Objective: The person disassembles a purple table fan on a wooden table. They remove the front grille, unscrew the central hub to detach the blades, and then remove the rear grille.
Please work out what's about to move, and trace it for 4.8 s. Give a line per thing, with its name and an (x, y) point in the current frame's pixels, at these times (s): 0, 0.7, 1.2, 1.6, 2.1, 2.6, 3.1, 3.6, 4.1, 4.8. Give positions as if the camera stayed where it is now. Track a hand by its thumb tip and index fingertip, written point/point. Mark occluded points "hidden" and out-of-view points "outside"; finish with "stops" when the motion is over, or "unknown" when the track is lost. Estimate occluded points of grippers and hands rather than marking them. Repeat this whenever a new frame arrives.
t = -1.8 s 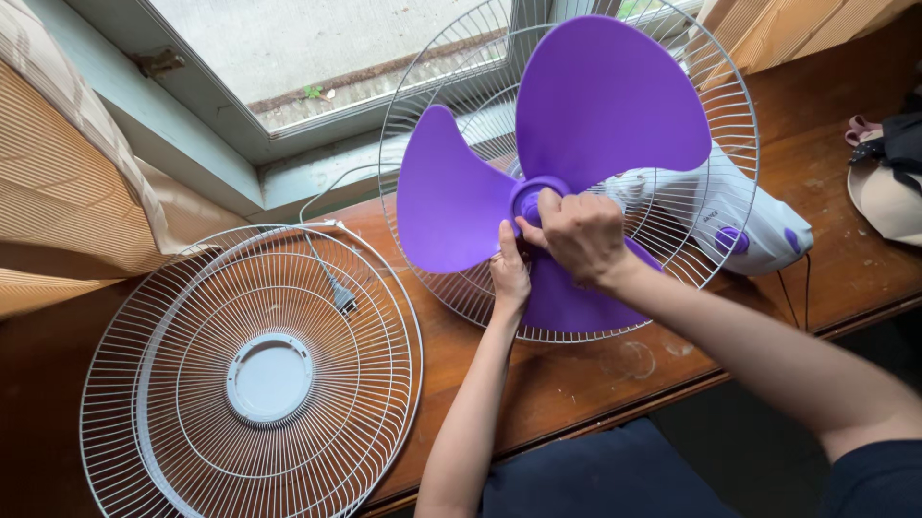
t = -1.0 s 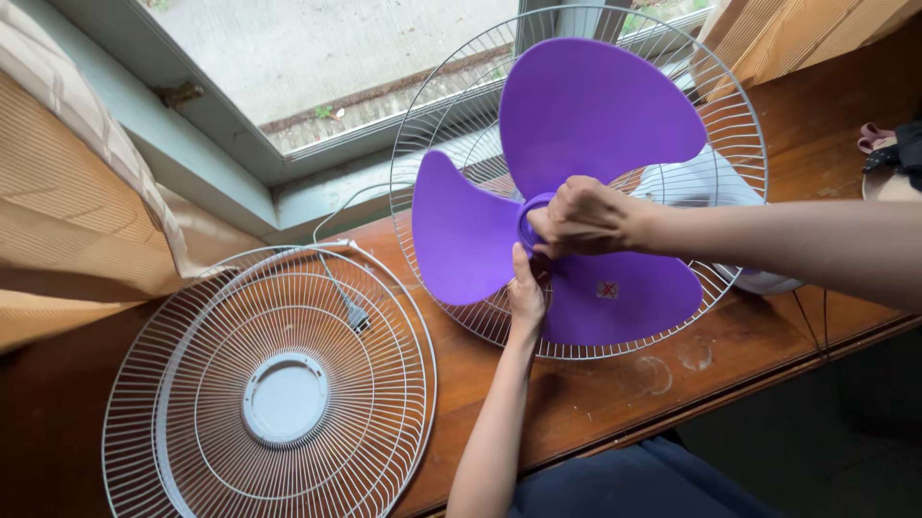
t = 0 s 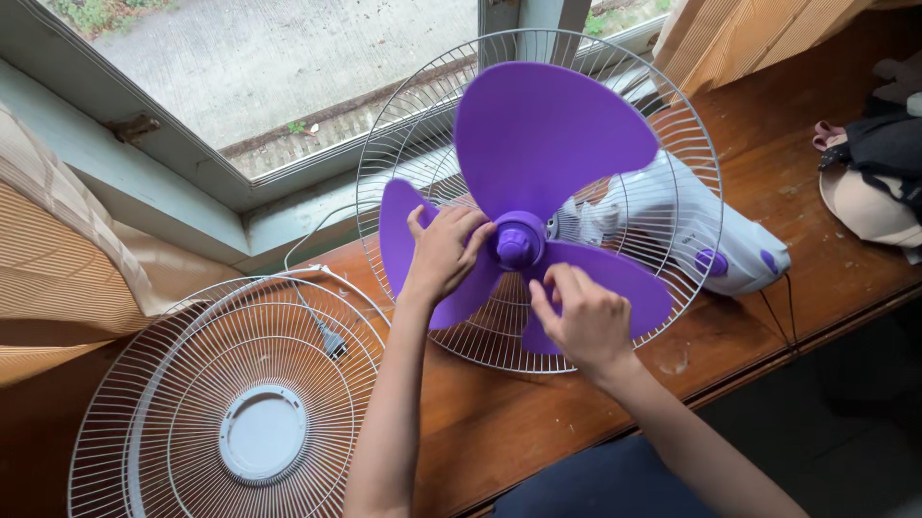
purple three-blade fan propeller: (520, 230) (514, 225) (510, 224) (517, 225) (525, 224) (520, 228) (531, 245) (535, 219) stops
purple hub cap nut: (514, 248) (510, 243) (500, 244) (506, 245) (518, 244) (516, 243) (527, 245) (531, 235) stops
left hand: (488, 228)/(483, 223) (477, 242)/(493, 265) (471, 248)/(507, 258) (488, 256)/(524, 243) (506, 271)/(522, 246) (510, 274)/(533, 245) (513, 283)/(495, 274) (502, 216)/(506, 251) stops
right hand: (531, 285)/(549, 287) (488, 250)/(534, 256) (487, 263)/(527, 248) (510, 266)/(535, 233) (513, 259)/(538, 241) (502, 261)/(544, 246) (513, 267)/(554, 252) (519, 261)/(553, 249) (520, 259)/(558, 228) (525, 276)/(573, 273)

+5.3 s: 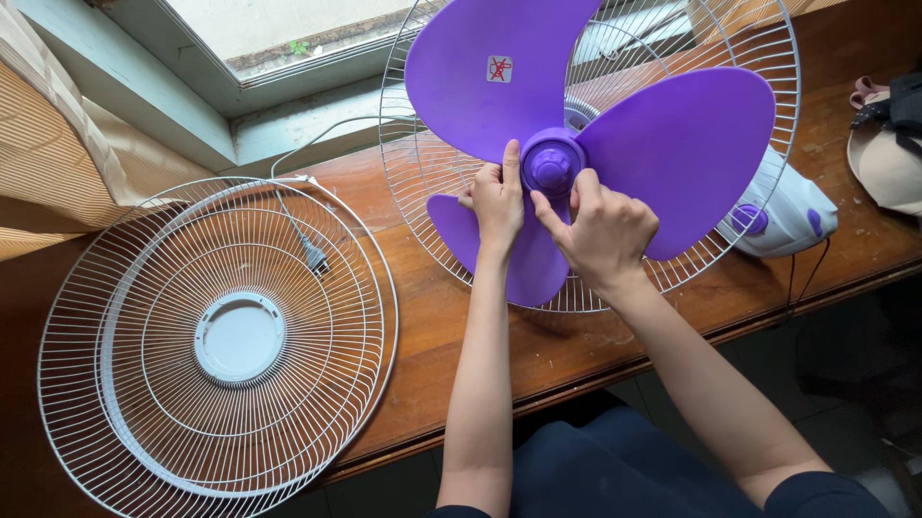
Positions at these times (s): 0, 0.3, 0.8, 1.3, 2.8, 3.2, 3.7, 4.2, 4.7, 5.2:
purple three-blade fan propeller: (553, 151) (553, 149) (550, 156) (549, 153) (544, 158) (538, 157) (544, 160) (545, 158) (541, 170) (532, 167)
purple hub cap nut: (550, 168) (550, 167) (538, 176) (532, 172) (539, 168) (531, 176) stops
left hand: (514, 144)/(522, 189) (514, 143)/(520, 188) (514, 152)/(521, 188) (510, 148)/(524, 165) (503, 181)/(529, 169) (503, 182)/(528, 167) (508, 184)/(540, 164) (515, 195)/(525, 165) (538, 248)/(569, 227) (516, 195)/(505, 181)
right hand: (533, 195)/(578, 205) (530, 190)/(576, 193) (549, 186)/(559, 155) (531, 182)/(570, 168) (561, 210)/(558, 161) (553, 200)/(544, 153) (542, 189)/(560, 153) (523, 179)/(556, 174) (556, 192)/(524, 164) (557, 204)/(543, 192)

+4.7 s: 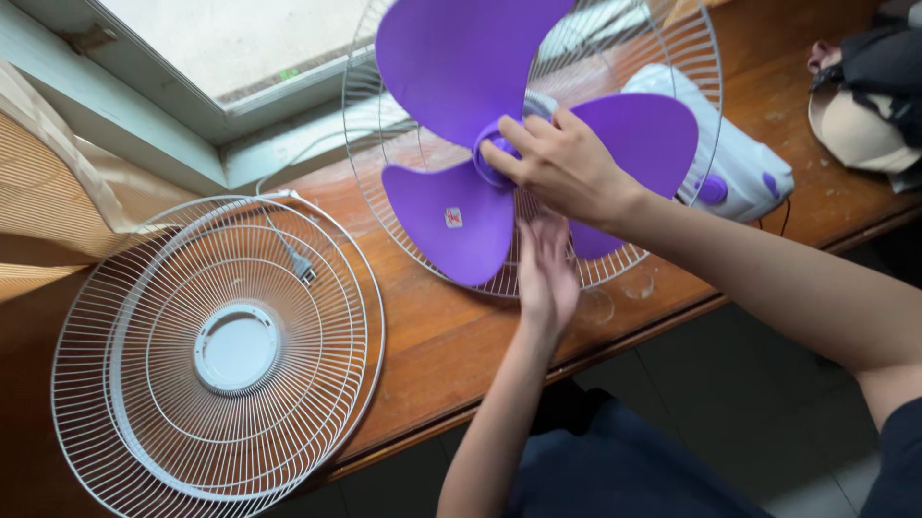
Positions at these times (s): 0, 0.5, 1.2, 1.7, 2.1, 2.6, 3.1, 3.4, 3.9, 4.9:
left hand: (516, 227)/(547, 205) (493, 179)/(482, 168) (492, 184)/(494, 182) (489, 191)/(485, 180) stops
right hand: (521, 166)/(487, 143) (525, 179)/(511, 169) (503, 190)/(533, 159) (532, 179)/(493, 153) (515, 169)/(490, 155) (489, 198)/(523, 153) (509, 176)/(473, 160) (500, 189)/(509, 160) (523, 188)/(510, 151) (526, 187)/(500, 153)

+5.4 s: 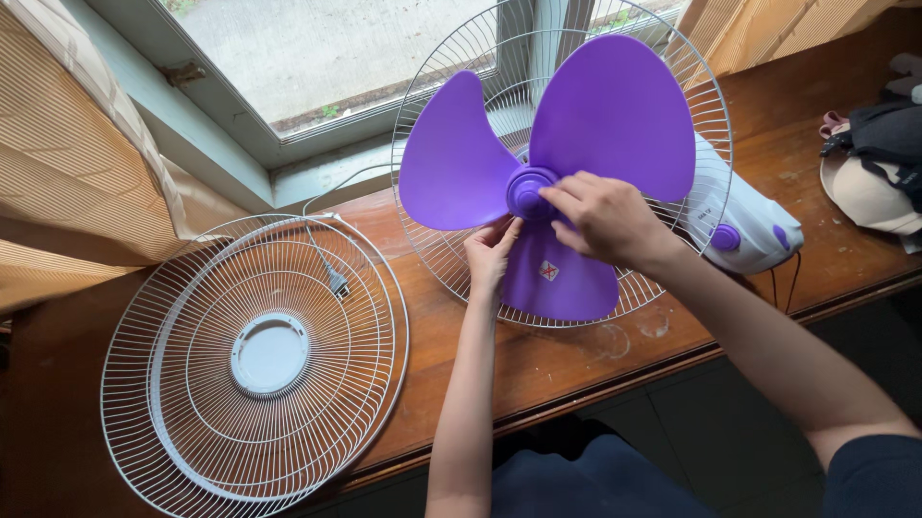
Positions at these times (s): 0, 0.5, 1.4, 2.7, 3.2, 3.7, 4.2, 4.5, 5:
right hand: (557, 228)/(548, 200) (546, 210)/(515, 192) (551, 209)/(519, 189) (560, 242)/(559, 221) (542, 235)/(523, 182) (554, 226)/(543, 195) (544, 214)/(536, 182) (552, 227)/(587, 211) (556, 231)/(586, 220)

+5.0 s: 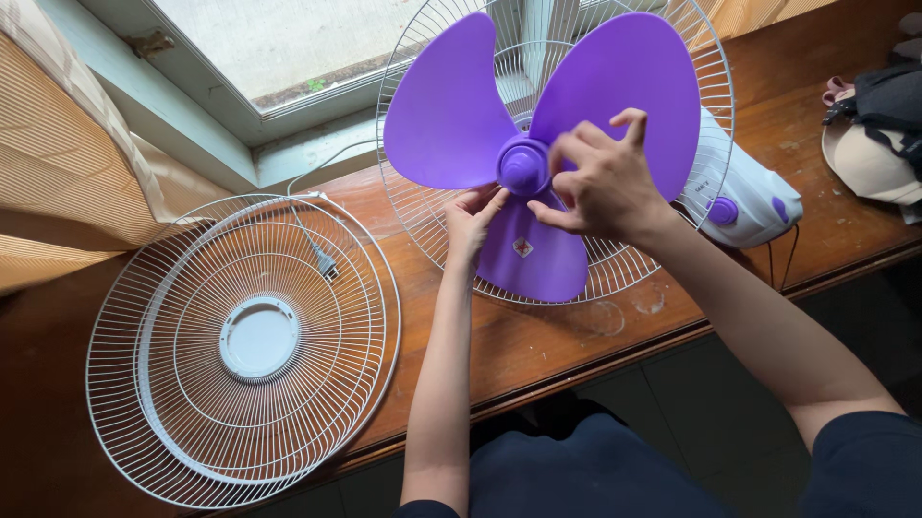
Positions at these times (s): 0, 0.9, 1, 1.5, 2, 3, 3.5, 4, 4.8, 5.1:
purple hub cap nut: (520, 171) (545, 178) (553, 181) (464, 246) (314, 339) (251, 323) (256, 328) (251, 345) stops
left hand: (506, 192)/(505, 180) (504, 194)/(501, 184) (496, 197)/(487, 184) (445, 274)/(439, 246) (301, 358)/(295, 350) (241, 344)/(230, 341) (236, 349)/(220, 345) (244, 293)/(234, 287) (495, 196)/(495, 196) (499, 202)/(502, 195)
right hand: (540, 208)/(570, 197) (545, 201)/(554, 159) (556, 202)/(568, 159) (489, 236)/(464, 237) (333, 337)/(320, 328) (257, 327)/(254, 318) (259, 326)/(259, 316) (281, 303)/(281, 293) (554, 186)/(556, 170) (573, 145)/(538, 94)

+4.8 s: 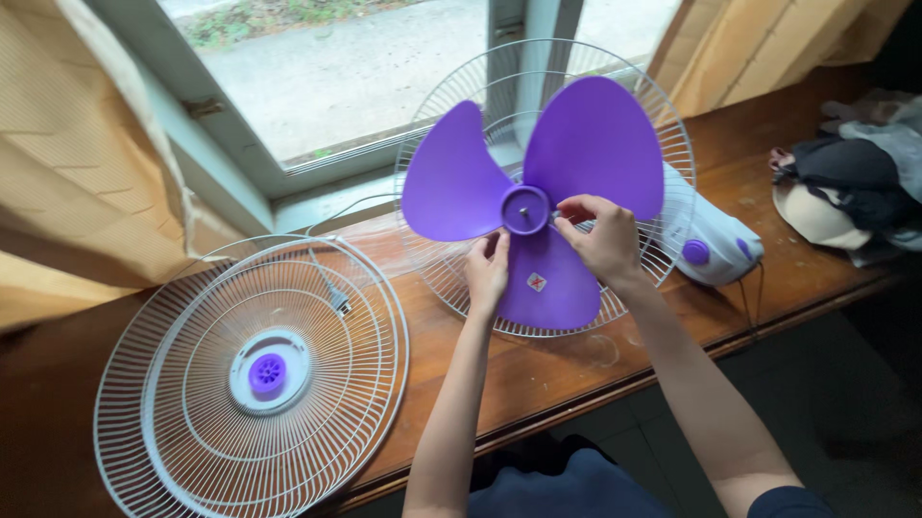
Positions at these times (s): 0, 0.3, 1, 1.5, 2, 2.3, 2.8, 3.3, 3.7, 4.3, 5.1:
left hand: (504, 234)/(502, 236) (507, 240)/(509, 235) (475, 246)/(464, 237) (490, 240)/(465, 221) (486, 235)/(487, 238) (507, 221)/(504, 232) (512, 223)/(497, 224) (513, 223)/(500, 225) (515, 223)/(494, 220) (519, 223)/(502, 215) (567, 285)/(561, 276)
right hand: (558, 221)/(560, 208) (574, 187)/(546, 144) (570, 223)/(601, 227) (546, 216)/(548, 191) (517, 205)/(511, 155) (516, 221)/(547, 188) (523, 225)/(543, 186) (522, 230)/(545, 191) (528, 225)/(548, 187) (528, 217)/(547, 192) (535, 225)/(563, 199)

